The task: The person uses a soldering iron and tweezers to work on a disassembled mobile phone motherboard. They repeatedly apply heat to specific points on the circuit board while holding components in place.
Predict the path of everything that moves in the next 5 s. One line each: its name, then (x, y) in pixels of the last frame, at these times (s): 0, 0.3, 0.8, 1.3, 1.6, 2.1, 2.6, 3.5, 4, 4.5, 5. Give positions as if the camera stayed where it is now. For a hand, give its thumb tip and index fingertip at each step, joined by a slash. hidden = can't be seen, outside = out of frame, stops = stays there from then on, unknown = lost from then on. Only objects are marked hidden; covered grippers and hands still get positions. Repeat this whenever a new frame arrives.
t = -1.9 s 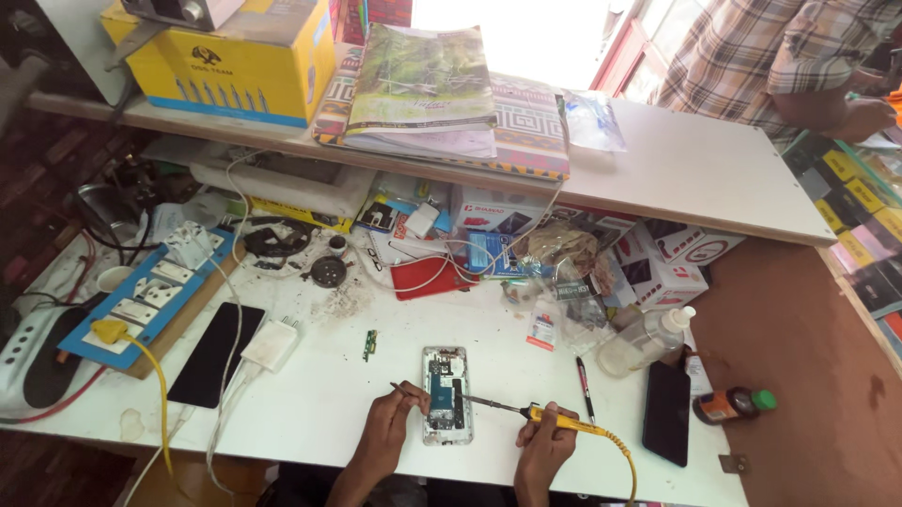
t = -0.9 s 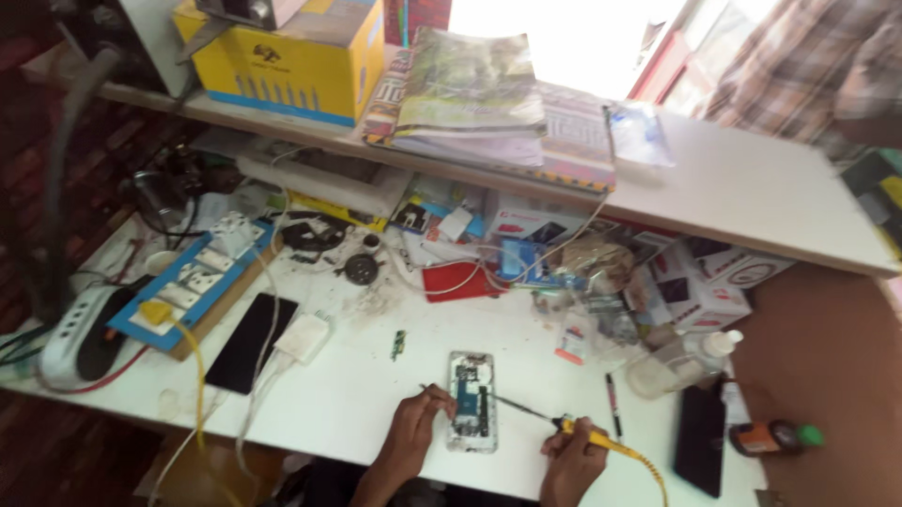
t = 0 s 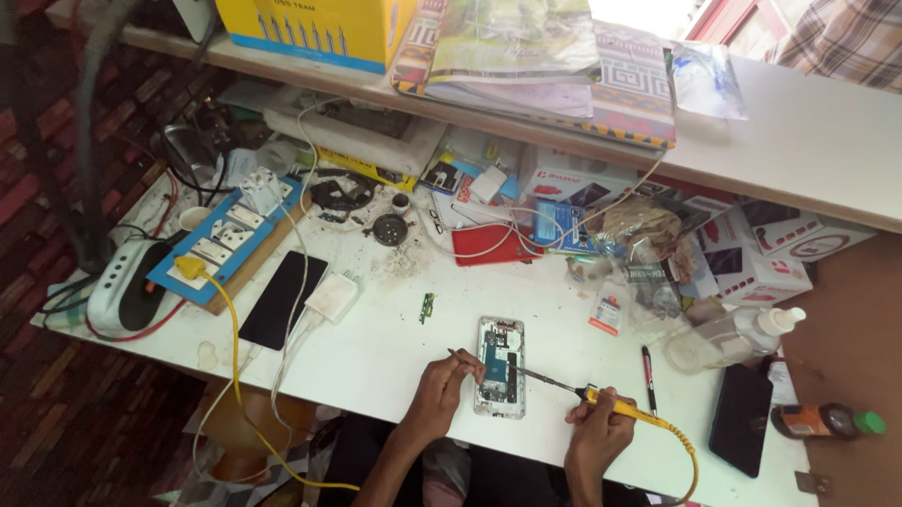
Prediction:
metal tweezers: (465, 362) (463, 362) (465, 359) (463, 359) (462, 360) (464, 356) (461, 359) (456, 354) (460, 356) (463, 358) (451, 336)
left hand: (465, 364)/(475, 378) (465, 363)/(474, 376) (465, 361)/(473, 377) (464, 360)/(474, 372) (465, 357)/(475, 374) (463, 358)/(474, 370) (463, 359)/(473, 372) (462, 353)/(477, 371) (465, 355)/(475, 373) (462, 358)/(479, 369) (451, 332)/(473, 339)

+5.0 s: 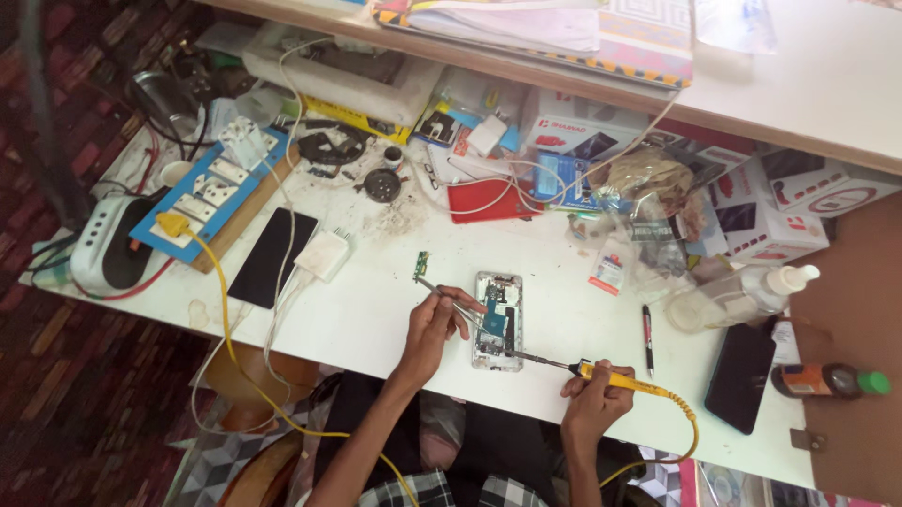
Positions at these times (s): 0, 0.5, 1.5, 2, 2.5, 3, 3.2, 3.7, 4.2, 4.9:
yellow soldering iron: (586, 370) (587, 368) (586, 349) (588, 364) (585, 360) stops
metal tweezers: (447, 299) (491, 249) (422, 306) (434, 303) (446, 295) (425, 291) (451, 299) (467, 307) (468, 310) (485, 317)
disassembled white phone: (498, 321) (500, 322) (488, 318) (484, 336) stops
left hand: (447, 295)/(470, 301) (493, 242)/(500, 247) (409, 291)/(437, 305) (420, 277)/(447, 283) (440, 286)/(463, 298) (416, 279)/(438, 287) (446, 294)/(465, 311) (466, 300)/(480, 296) (469, 302)/(477, 295) (488, 319)/(495, 312)
right hand: (604, 360)/(601, 375) (605, 360)/(599, 369) (601, 347)/(596, 349) (607, 357)/(603, 368) (602, 353)/(596, 359) (604, 352)/(596, 359) (601, 354)/(595, 359) stops

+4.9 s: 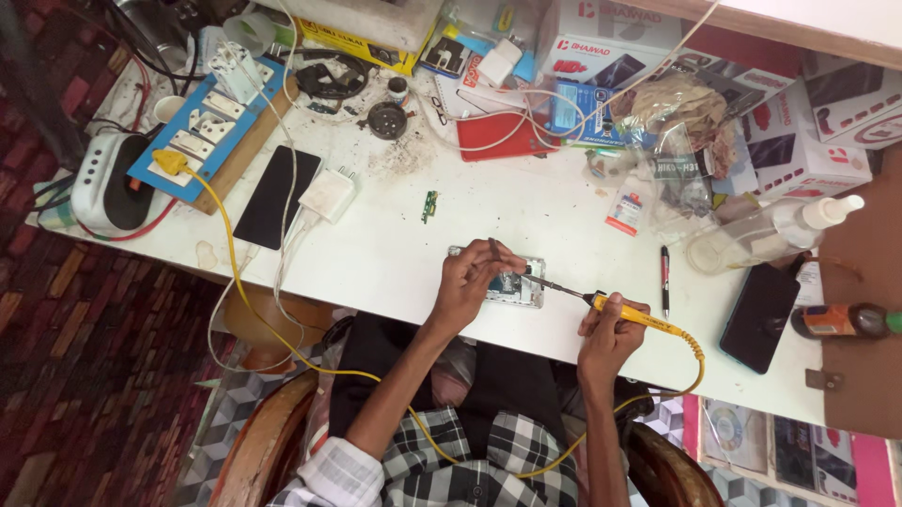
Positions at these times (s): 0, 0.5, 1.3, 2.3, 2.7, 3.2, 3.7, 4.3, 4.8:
metal tweezers: (500, 259) (508, 266) (499, 264) (492, 260) (490, 255) (491, 256) (486, 256) (491, 257) (483, 251)

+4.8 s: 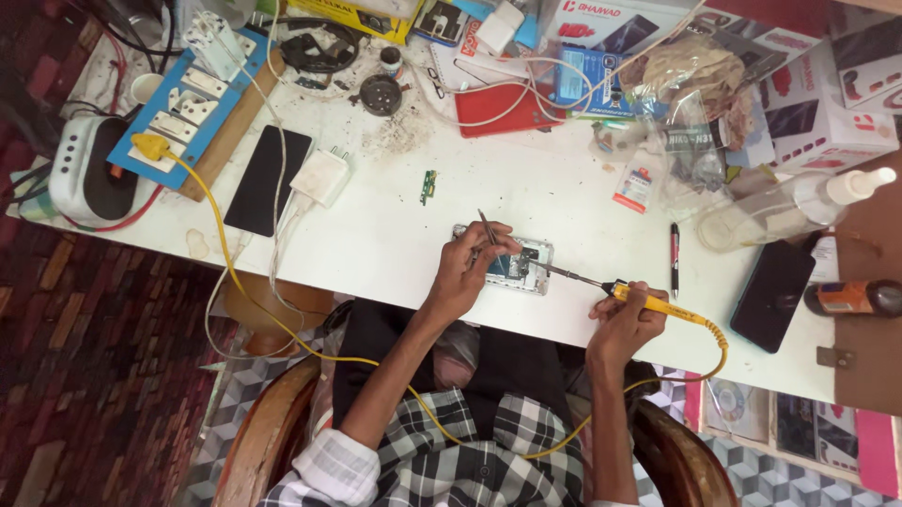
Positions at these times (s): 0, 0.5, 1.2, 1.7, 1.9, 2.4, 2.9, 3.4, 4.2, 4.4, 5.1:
left hand: (500, 246)/(508, 235) (497, 239)/(503, 229) (499, 241)/(505, 231) (500, 246)/(509, 228) (504, 249)/(512, 229) (501, 248)/(508, 230) (503, 250)/(510, 236) (506, 253)/(514, 244) (504, 258)/(510, 251) stops

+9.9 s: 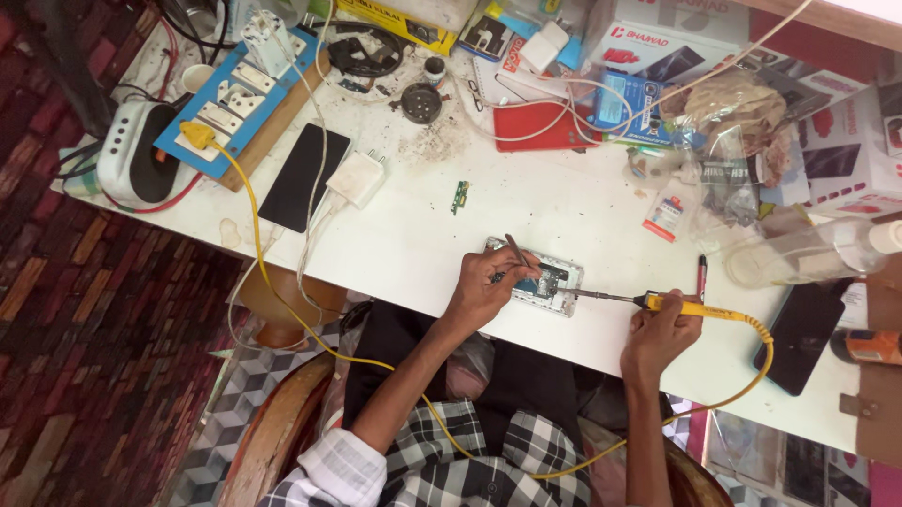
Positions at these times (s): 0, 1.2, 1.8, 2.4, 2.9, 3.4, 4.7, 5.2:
yellow soldering iron: (654, 301) (667, 330) (653, 336) (653, 338) (638, 355) (635, 351) (659, 338) (647, 340)
right hand: (675, 291)/(664, 304) (686, 325)/(677, 336) (679, 329)/(664, 337) (681, 333)/(666, 341) (666, 352)/(653, 361) (657, 350)/(649, 356) (683, 332)/(671, 343) (673, 334)/(661, 345)

